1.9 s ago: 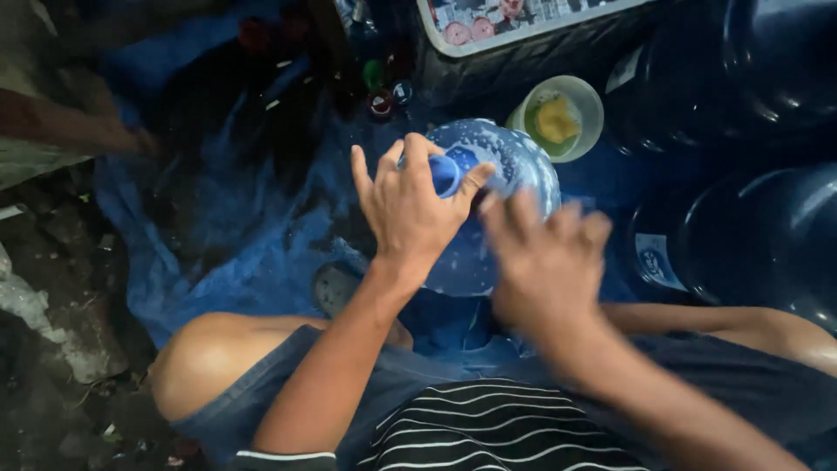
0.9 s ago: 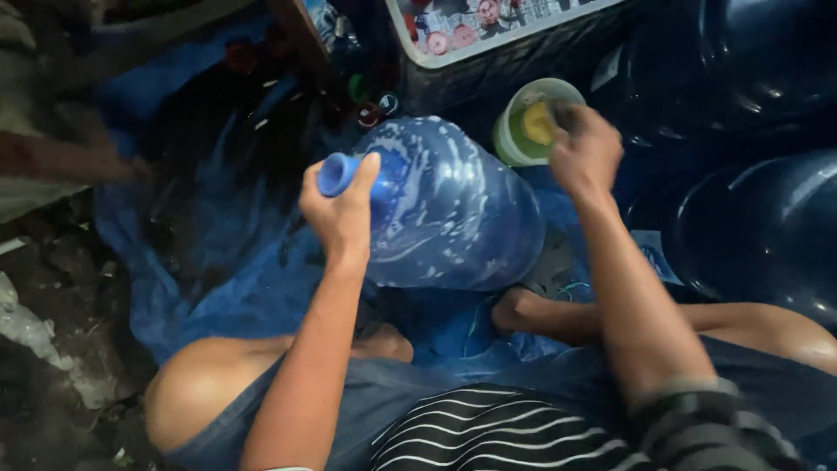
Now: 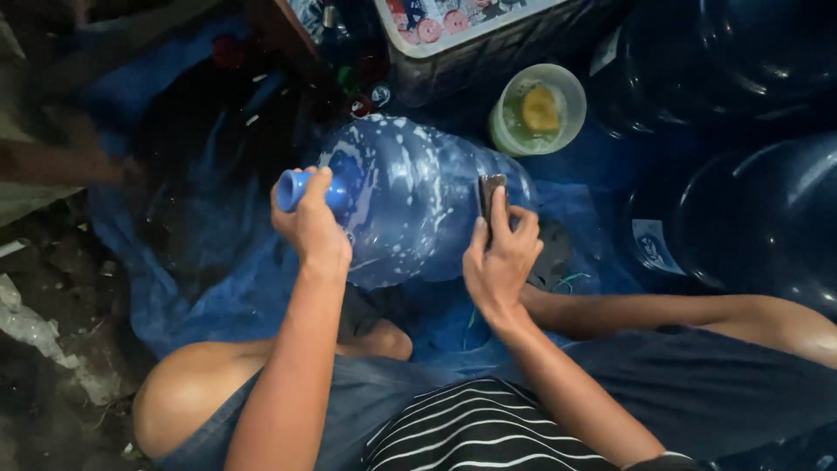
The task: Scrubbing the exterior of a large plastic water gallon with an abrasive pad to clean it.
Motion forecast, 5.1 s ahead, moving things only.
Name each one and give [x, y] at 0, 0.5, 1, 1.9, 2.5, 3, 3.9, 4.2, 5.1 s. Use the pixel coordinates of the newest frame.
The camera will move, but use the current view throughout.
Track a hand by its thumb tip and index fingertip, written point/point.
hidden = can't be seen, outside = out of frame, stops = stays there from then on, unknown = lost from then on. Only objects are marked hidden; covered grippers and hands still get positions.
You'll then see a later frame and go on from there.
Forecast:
large blue plastic water gallon: [418, 203] [413, 207] [409, 209] [408, 228] [403, 208] [403, 207] [407, 213] [406, 211] [407, 219]
dark brown scrubbing pad: [492, 199] [465, 199] [428, 230] [420, 270] [428, 246] [437, 215] [417, 251] [436, 202] [456, 169]
left hand: [332, 170]/[303, 171] [328, 164]/[293, 174] [325, 162]/[277, 170] [329, 155]/[291, 160] [322, 177]/[293, 154] [309, 170]/[281, 155] [308, 177]/[285, 161] [309, 176]/[286, 164] [313, 186]/[292, 181]
right hand: [478, 221]/[492, 187] [459, 222]/[469, 185] [426, 251]/[435, 211] [403, 283]/[426, 241] [416, 267]/[441, 222] [457, 237]/[441, 203] [437, 267]/[417, 236] [434, 237]/[437, 195] [451, 186]/[461, 169]

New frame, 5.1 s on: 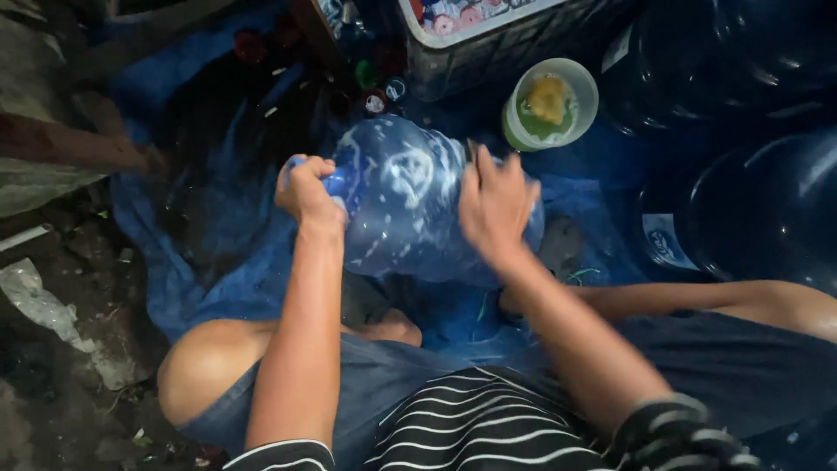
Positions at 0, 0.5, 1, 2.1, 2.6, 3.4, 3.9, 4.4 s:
large blue plastic water gallon: [425, 203] [435, 190] [432, 193] [431, 199] [427, 185] [423, 209] [422, 215] [423, 217]
dark brown scrubbing pad: [472, 157] [475, 211] [459, 210] [536, 123] [461, 143] [479, 182] [484, 177] [456, 161]
left hand: [335, 169]/[315, 163] [359, 178]/[337, 140] [354, 142]/[323, 136] [358, 153]/[316, 118] [353, 140]/[319, 133] [360, 166]/[335, 142] stops
right hand: [468, 173]/[478, 157] [473, 232]/[481, 195] [447, 225]/[462, 186] [545, 123]/[548, 123] [456, 177]/[463, 144] [480, 216]/[481, 179] [492, 211]/[486, 171] [463, 196]/[460, 156]

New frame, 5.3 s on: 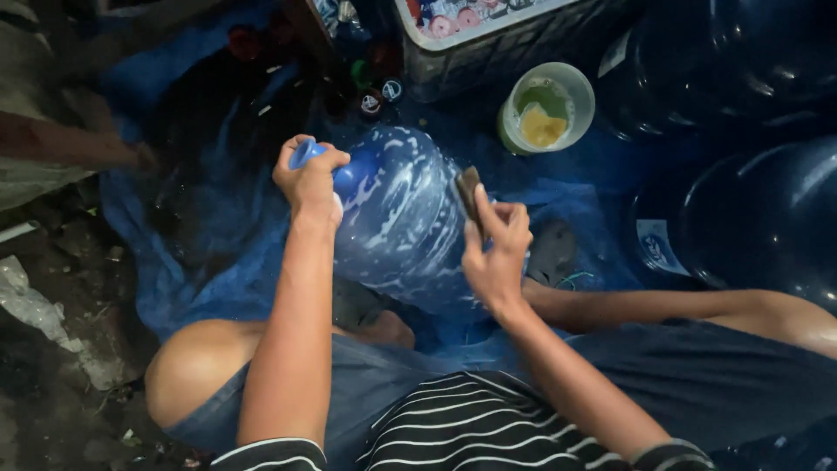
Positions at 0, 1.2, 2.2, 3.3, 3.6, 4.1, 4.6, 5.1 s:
large blue plastic water gallon: [413, 220] [422, 195] [427, 208] [421, 194] [426, 194] [424, 202] [423, 210] [424, 219]
dark brown scrubbing pad: [469, 195] [480, 152] [481, 144] [477, 162] [497, 174] [492, 173] [464, 171] [478, 165]
left hand: [352, 155]/[321, 140] [345, 180]/[311, 152] [364, 179]/[336, 152] [360, 181]/[328, 147] [358, 191]/[326, 151] [358, 190]/[334, 152] [345, 159]/[313, 148] [347, 172]/[316, 148]
right hand: [476, 226]/[476, 192] [477, 180]/[489, 148] [482, 165]/[488, 146] [477, 192]/[487, 156] [483, 199]/[497, 164] [488, 194]/[501, 162] [465, 195]/[473, 165] [478, 183]/[474, 158]

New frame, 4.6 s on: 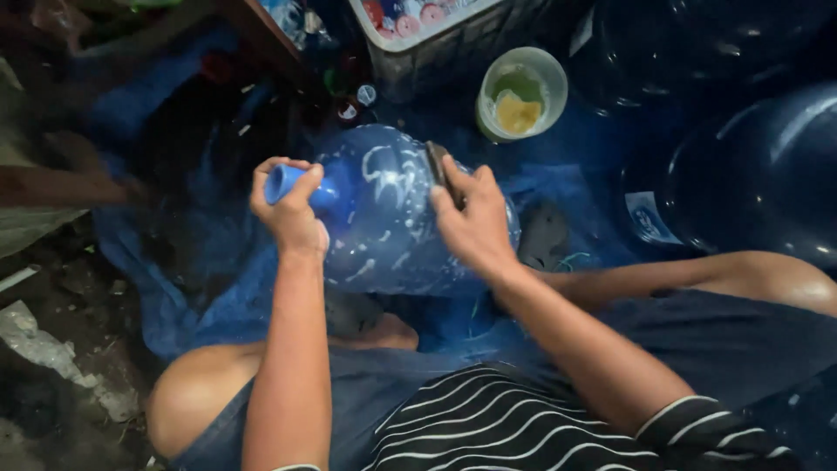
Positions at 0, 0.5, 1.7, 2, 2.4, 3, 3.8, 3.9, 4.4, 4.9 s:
dark brown scrubbing pad: [441, 170] [455, 163] [454, 190] [452, 240] [461, 198] [435, 219] [399, 173] [384, 224] [430, 174] [415, 238]
left hand: [322, 172]/[288, 165] [324, 185]/[291, 165] [320, 177]/[294, 175] [302, 182]/[274, 186] [300, 190]/[277, 193] [309, 180]/[283, 184] [323, 183]/[300, 179] [321, 182]/[299, 179] [328, 183]/[307, 176] [335, 182]/[314, 174]
right hand: [444, 194]/[449, 163] [456, 180]/[450, 156] [455, 212]/[460, 174] [443, 264]/[456, 226] [453, 218]/[462, 181] [442, 248]/[440, 208] [426, 205]/[390, 179] [422, 253]/[378, 235] [455, 211]/[430, 181] [463, 261]/[414, 236]

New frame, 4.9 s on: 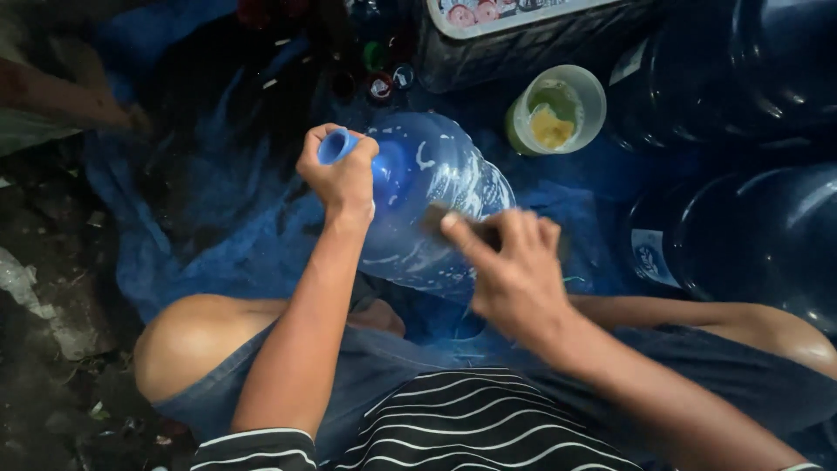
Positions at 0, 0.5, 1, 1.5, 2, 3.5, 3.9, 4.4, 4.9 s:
large blue plastic water gallon: [429, 207] [438, 218] [435, 206] [440, 173] [443, 176] [421, 203] [421, 197] [420, 199] [428, 192]
dark brown scrubbing pad: [447, 224] [558, 117] [550, 110] [524, 174] [498, 182] [489, 186] [461, 242] [445, 232] [437, 234]
left hand: [372, 150]/[353, 137] [401, 157]/[385, 141] [383, 130]/[348, 124] [373, 166]/[342, 136] [364, 144]/[334, 120] [355, 154]/[329, 130] [339, 148]/[313, 128] [336, 148]/[312, 129] [336, 146]/[307, 135]
right hand: [489, 256]/[449, 220] [562, 148]/[564, 116] [553, 120]/[559, 105] [517, 199]/[530, 166] [493, 209]/[508, 168] [486, 220]/[490, 183] [463, 265]/[470, 231] [462, 254]/[452, 224] [448, 259]/[444, 230]

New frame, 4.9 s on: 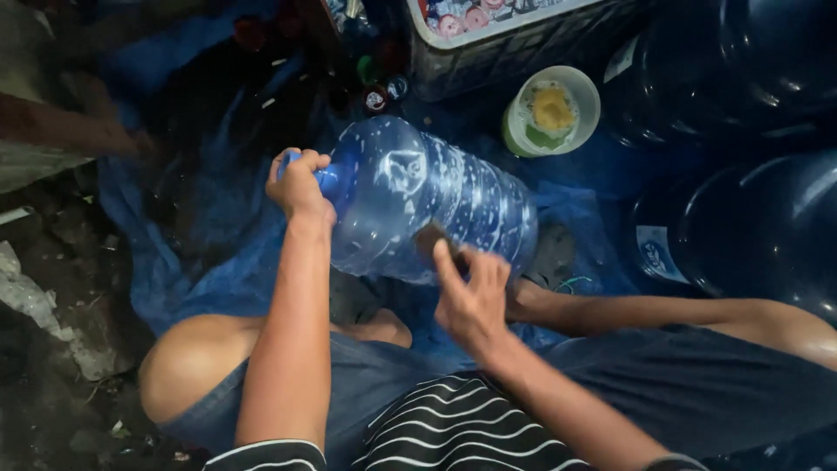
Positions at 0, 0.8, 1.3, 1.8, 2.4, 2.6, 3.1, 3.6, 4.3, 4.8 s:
dark brown scrubbing pad: [434, 245] [457, 221] [475, 172] [501, 186] [456, 246] [480, 155] [447, 232] [484, 227] [447, 262] [458, 233]
left hand: [332, 163]/[303, 154] [323, 165]/[300, 168] [332, 165]/[303, 160] [355, 180]/[333, 153] [351, 147]/[319, 146] [358, 164]/[329, 144] [333, 173]/[307, 144] [334, 176]/[313, 149] [329, 172]/[308, 147] [338, 148]/[304, 145]
right hand: [447, 269]/[441, 240] [438, 251]/[453, 217] [467, 191]/[484, 165] [489, 204]/[500, 180] [438, 265]/[462, 226] [477, 180]/[488, 149] [433, 257]/[454, 213] [471, 247]/[490, 209] [444, 284]/[454, 251] [457, 259]/[465, 222]

